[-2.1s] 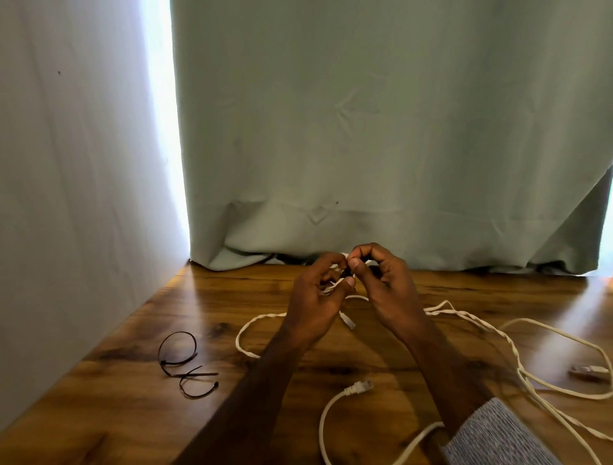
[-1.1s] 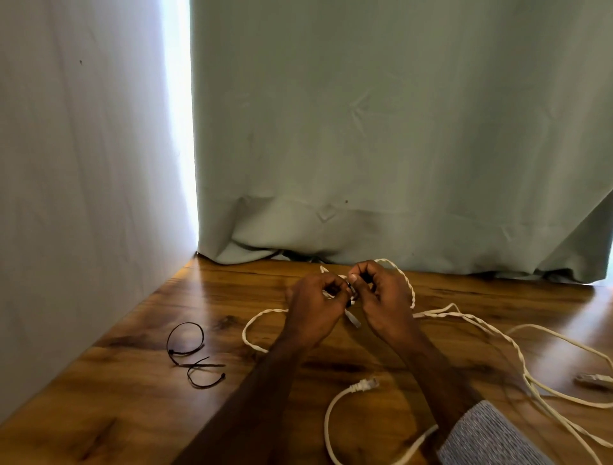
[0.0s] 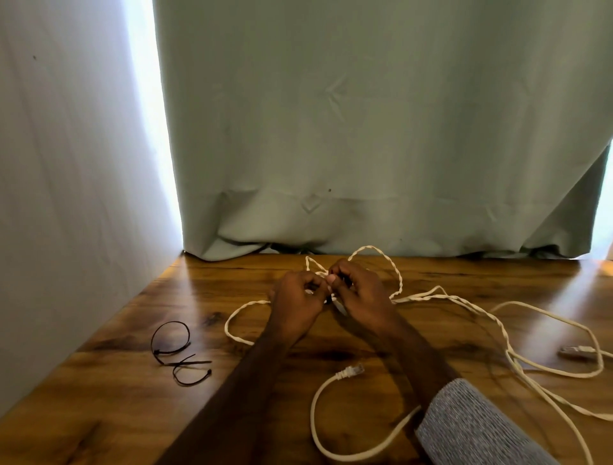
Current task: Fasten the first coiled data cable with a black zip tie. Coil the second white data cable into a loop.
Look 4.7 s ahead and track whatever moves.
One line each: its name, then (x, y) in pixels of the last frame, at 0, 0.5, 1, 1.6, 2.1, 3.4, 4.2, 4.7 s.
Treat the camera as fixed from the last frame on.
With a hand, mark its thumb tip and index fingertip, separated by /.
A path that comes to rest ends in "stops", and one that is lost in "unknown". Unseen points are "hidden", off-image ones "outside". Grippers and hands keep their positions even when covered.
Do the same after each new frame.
coiled white cable with black tie: (326, 286) (328, 291) (316, 281) (190, 352) (110, 408) (101, 401) stops
twisted white data cable: (465, 303) (465, 303) (465, 303) (465, 303) (465, 303) (465, 303) (405, 254) (396, 244)
left hand: (333, 277)/(332, 287) (334, 298)/(338, 299) (307, 267)/(315, 268) (163, 339)/(174, 340) (96, 356)/(91, 367) (319, 337)/(316, 337) (316, 255)/(323, 260) (307, 246)/(329, 261)
right hand: (329, 275)/(327, 283) (330, 280)/(327, 290) (326, 270)/(320, 255) (189, 328)/(191, 320) (102, 382)/(116, 371) (346, 370)/(344, 365) (327, 270)/(307, 283) (349, 244)/(347, 267)

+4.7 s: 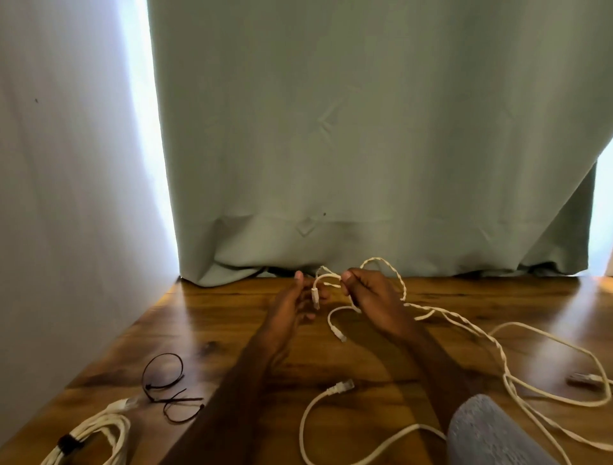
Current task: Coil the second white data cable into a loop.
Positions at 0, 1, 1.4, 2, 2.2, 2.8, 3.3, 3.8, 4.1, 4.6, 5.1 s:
twisted white data cable: (391, 268) (348, 264) (371, 255) (323, 312) (320, 320) (331, 306) (333, 283) (332, 279) (323, 298) (322, 299) (316, 292)
left hand: (302, 272)/(324, 286) (289, 257)/(321, 245) (296, 256)/(335, 259) (248, 246)/(273, 238) (263, 250)/(277, 247) (314, 277)/(323, 315) (343, 308)/(333, 320) (327, 265)/(334, 291) (310, 273)/(325, 311) (310, 268)/(329, 319) (315, 267)/(335, 298)
right hand: (343, 270)/(343, 293) (344, 265)/(344, 279) (327, 290)/(335, 297) (318, 319)/(321, 317) (316, 331)/(313, 319) (327, 307)/(332, 305) (346, 271)/(345, 269) (340, 285)/(319, 279) (330, 296)/(321, 299) (325, 289)/(317, 292) (341, 280)/(337, 286)

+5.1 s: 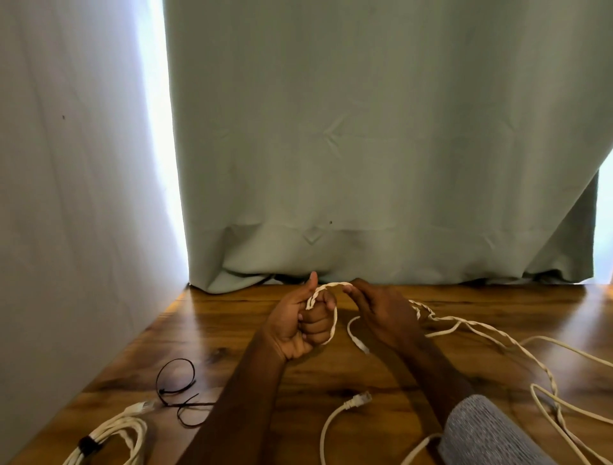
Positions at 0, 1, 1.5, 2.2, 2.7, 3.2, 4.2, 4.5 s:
twisted white data cable: (324, 299) (336, 222) (330, 272) (353, 309) (358, 319) (352, 312) (330, 284) (311, 283)
left hand: (324, 274)/(344, 304) (317, 184)/(336, 174) (325, 245)/(329, 236) (352, 282)/(355, 316) (353, 288)/(347, 309) (343, 280)/(345, 303) (317, 269)/(323, 270) (302, 263)/(315, 260)
right hand: (349, 287)/(345, 293) (362, 267)/(369, 264) (355, 305)/(354, 304) (349, 307)/(351, 293) (356, 291)/(348, 295) (359, 289)/(348, 286) (340, 314)/(346, 307) (332, 338)/(339, 328)

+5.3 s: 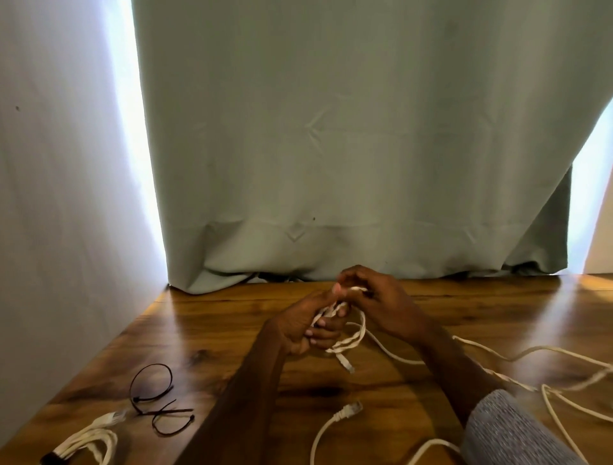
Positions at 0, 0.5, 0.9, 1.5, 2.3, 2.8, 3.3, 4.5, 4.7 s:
twisted white data cable: (342, 321) (337, 305) (334, 304) (342, 318) (330, 293) (309, 277) (318, 287) (384, 267) (356, 250)
smooth white data cable: (541, 348) (541, 348) (541, 348) (541, 348) (541, 348) (541, 348) (541, 348) (527, 291) (538, 285)
left hand: (345, 285)/(344, 316) (330, 280)/(333, 298) (333, 285)/(336, 297) (337, 284)/(343, 303) (312, 266)/(340, 277) (304, 263)/(313, 259) (319, 277)/(325, 267) (383, 249)/(383, 273) (343, 231)/(348, 251)
right hand: (337, 290)/(335, 283) (345, 291)/(334, 289) (344, 280)/(330, 286) (344, 279)/(333, 294) (340, 277)/(331, 271) (333, 323)/(337, 312) (336, 315)/(329, 301) (436, 255)/(430, 252) (470, 264)/(464, 259)

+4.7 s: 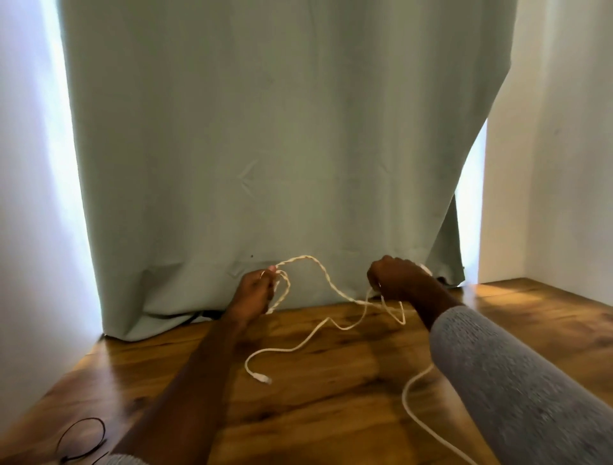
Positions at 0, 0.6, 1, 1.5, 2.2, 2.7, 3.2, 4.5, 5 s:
twisted white data cable: (284, 283) (268, 262) (257, 271) (277, 301) (271, 308) (275, 320) (281, 326) (265, 321) (263, 324)
smooth white data cable: (388, 302) (420, 316) stops
left hand: (273, 267)/(277, 284) (251, 244)/(259, 261) (241, 252)/(248, 269) (266, 281)/(269, 299) (256, 288)/(261, 305) (259, 297)/(262, 316) (270, 319)/(267, 318) (247, 297)/(259, 313) (250, 296)/(261, 314)
right hand: (379, 286)/(374, 282) (337, 346)/(337, 333) (345, 268)/(338, 280) (374, 290)/(374, 299) (303, 294)/(293, 300) (351, 327)/(360, 300) (261, 306)/(263, 310) (274, 300)/(260, 295) (272, 292)/(266, 308)

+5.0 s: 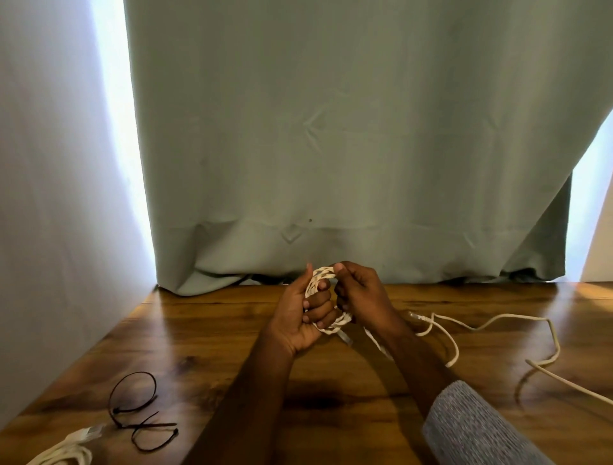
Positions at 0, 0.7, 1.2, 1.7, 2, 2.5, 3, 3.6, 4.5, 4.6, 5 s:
twisted white data cable: (326, 299) (310, 281) (312, 283) (293, 270) (298, 273) (333, 302) (334, 308) (328, 302) stops
left hand: (312, 264)/(325, 288) (282, 258)/(314, 259) (283, 260)/(305, 271) (274, 258)/(288, 259) (293, 260)/(296, 263) (330, 292)/(339, 301) (325, 274)/(328, 292) (314, 274)/(324, 289) (317, 272)/(322, 297) (314, 273)/(320, 297) (328, 275)/(331, 300)
right hand: (338, 263)/(329, 281) (334, 280)/(325, 282) (331, 294)/(332, 305) (326, 311)/(329, 306) (321, 315)/(315, 308) (327, 297)/(340, 277) (331, 280)/(321, 280) (337, 274)/(324, 271) (331, 271)/(324, 286) (335, 267)/(329, 293) (346, 263)/(336, 297)

